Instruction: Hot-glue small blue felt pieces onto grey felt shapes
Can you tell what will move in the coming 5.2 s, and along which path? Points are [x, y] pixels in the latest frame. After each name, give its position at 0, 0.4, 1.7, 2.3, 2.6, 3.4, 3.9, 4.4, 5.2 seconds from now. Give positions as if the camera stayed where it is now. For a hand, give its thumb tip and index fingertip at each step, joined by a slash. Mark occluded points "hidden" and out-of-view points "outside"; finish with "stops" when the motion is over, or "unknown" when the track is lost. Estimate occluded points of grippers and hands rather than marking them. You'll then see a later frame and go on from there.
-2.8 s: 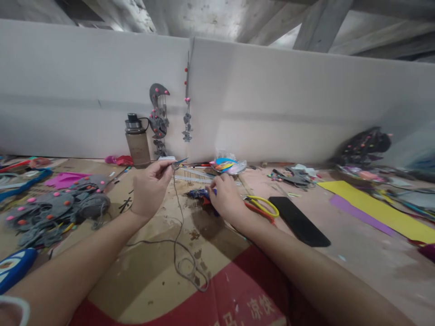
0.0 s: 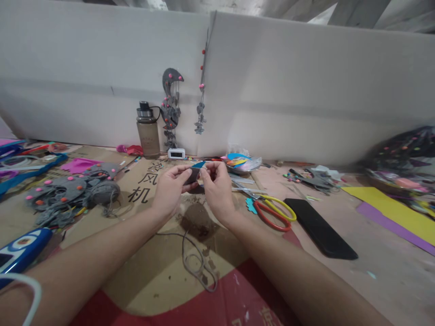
grey crescent shape with blue tip: [194, 173] [194, 174] [193, 177] [190, 179] [191, 178] [197, 175] [193, 177] [190, 172] [177, 162]
loose grey yarn strand: [190, 250] [189, 251] [189, 249] [189, 249] [189, 249] [190, 248] [179, 238] [177, 237] [170, 212]
left hand: [193, 170]/[194, 168] [194, 170]/[194, 169] [190, 171]/[192, 170] [187, 170]/[192, 170] [192, 168]/[193, 169] [201, 175]/[205, 168] [196, 171]/[196, 170] [193, 168]/[191, 168] [168, 150]/[169, 149]
right hand: [203, 168]/[206, 167] [204, 169]/[201, 170] [199, 170]/[199, 176] [192, 172]/[196, 175] [194, 169]/[198, 174] [198, 168]/[204, 167] [198, 171]/[201, 168] [196, 174]/[195, 174] [182, 187]/[177, 186]

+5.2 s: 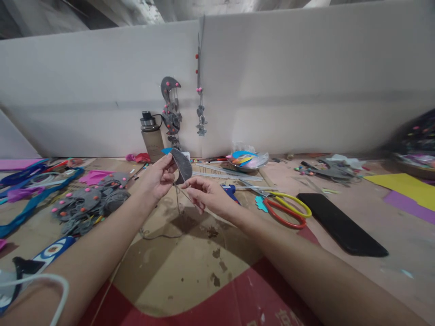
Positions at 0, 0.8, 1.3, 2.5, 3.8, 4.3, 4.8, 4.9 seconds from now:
grey crescent shape with blue tip: [181, 166] [164, 155] [195, 171] [196, 179] [194, 169] [183, 174] stops
loose grey yarn strand: [178, 216] [179, 228] [189, 222] [188, 220] [197, 216] [201, 211] [197, 212] [196, 212]
left hand: [172, 155]/[173, 154] [160, 147]/[161, 147] [191, 162]/[195, 163] [199, 166]/[198, 172] [196, 160]/[192, 160] [180, 166]/[178, 168] [181, 171]/[178, 174] [181, 172]/[178, 174]
right hand: [187, 190]/[183, 189] [203, 228]/[207, 237] [203, 170]/[205, 159] [202, 173]/[205, 168] [210, 161]/[209, 167] [218, 163]/[218, 169] [229, 201]/[231, 195] [230, 200]/[231, 196]

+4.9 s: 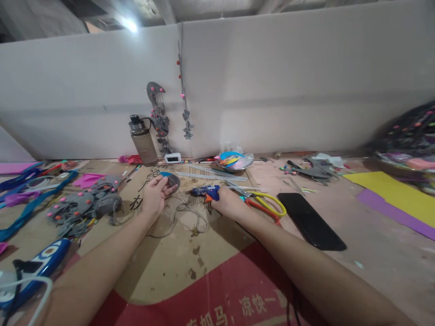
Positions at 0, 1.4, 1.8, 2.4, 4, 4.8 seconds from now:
blue hot glue gun: [207, 192] hidden [186, 189] [186, 189] [203, 178] [191, 184]
loose grey yarn strand: [182, 214] [173, 221] [172, 223] [172, 222] [175, 218] [179, 214]
left hand: [168, 177]/[165, 179] [173, 177]/[172, 177] [175, 179]/[173, 179] [176, 180]/[174, 180] [172, 177]/[171, 178] [179, 179]/[179, 177]

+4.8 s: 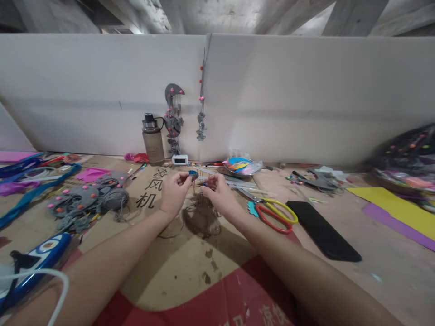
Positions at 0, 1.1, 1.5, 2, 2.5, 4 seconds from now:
grey crescent shape with blue tip: [192, 176] [200, 180] [202, 185] [204, 185] [205, 188] [204, 189]
loose grey yarn strand: [190, 213] [187, 218] [187, 218] [186, 218] [186, 221] [184, 223]
left hand: [193, 177]/[192, 175] [202, 181]/[200, 180] [203, 183]/[200, 183] [205, 183]/[203, 183] [207, 185]/[204, 184] [207, 185]/[204, 188]
right hand: [203, 186]/[209, 180] [206, 189]/[209, 184] [211, 184]/[210, 186] [214, 182]/[211, 183] [213, 184]/[210, 185] [211, 188]/[209, 190]

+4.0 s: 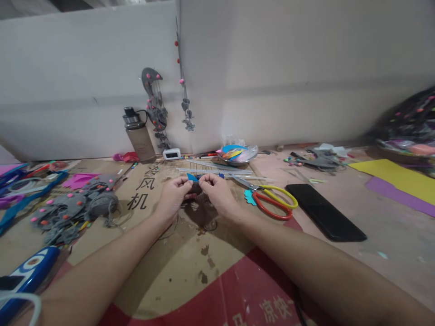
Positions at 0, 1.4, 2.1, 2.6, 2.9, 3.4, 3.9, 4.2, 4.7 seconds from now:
loose grey yarn strand: [175, 224] [200, 228] hidden hidden hidden hidden hidden hidden hidden
left hand: [196, 180]/[195, 183] [195, 184]/[193, 187] [195, 185]/[194, 188] [196, 188]/[195, 185] [195, 184]/[194, 187] [202, 191]/[194, 186] [198, 188]/[194, 183] [197, 185]/[194, 181] [195, 179]/[194, 179]
right hand: [201, 182]/[200, 185] [200, 187]/[199, 189] [198, 188]/[200, 190] [202, 186]/[203, 188] [200, 187]/[202, 189] [204, 183]/[204, 186] [200, 183]/[197, 182] [201, 184]/[194, 180] [199, 188]/[191, 180]

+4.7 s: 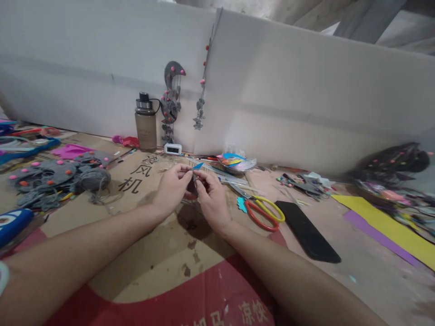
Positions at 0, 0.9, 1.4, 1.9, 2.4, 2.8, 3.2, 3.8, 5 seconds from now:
grey crescent shape with blue tip: [194, 177] [195, 175] [170, 160] [178, 164] [173, 163] stops
blue hot glue gun: hidden hidden [204, 179] [208, 178] [208, 163] [201, 168] [201, 168] [200, 168] [210, 168]
left hand: [197, 171]/[195, 171] [195, 171]/[194, 169] [171, 157]/[169, 156] [178, 161]/[176, 160] [173, 159]/[171, 159] [176, 160]/[173, 161] [177, 161]/[175, 161] [177, 160]/[175, 161] [173, 160]/[173, 159]
right hand: [199, 181]/[193, 172] [199, 178]/[194, 178] [201, 183]/[209, 185] [210, 186]/[211, 186] [201, 176]/[205, 165] [198, 182]/[198, 174] [197, 182]/[197, 174] [197, 181]/[198, 168] [205, 181]/[207, 174]

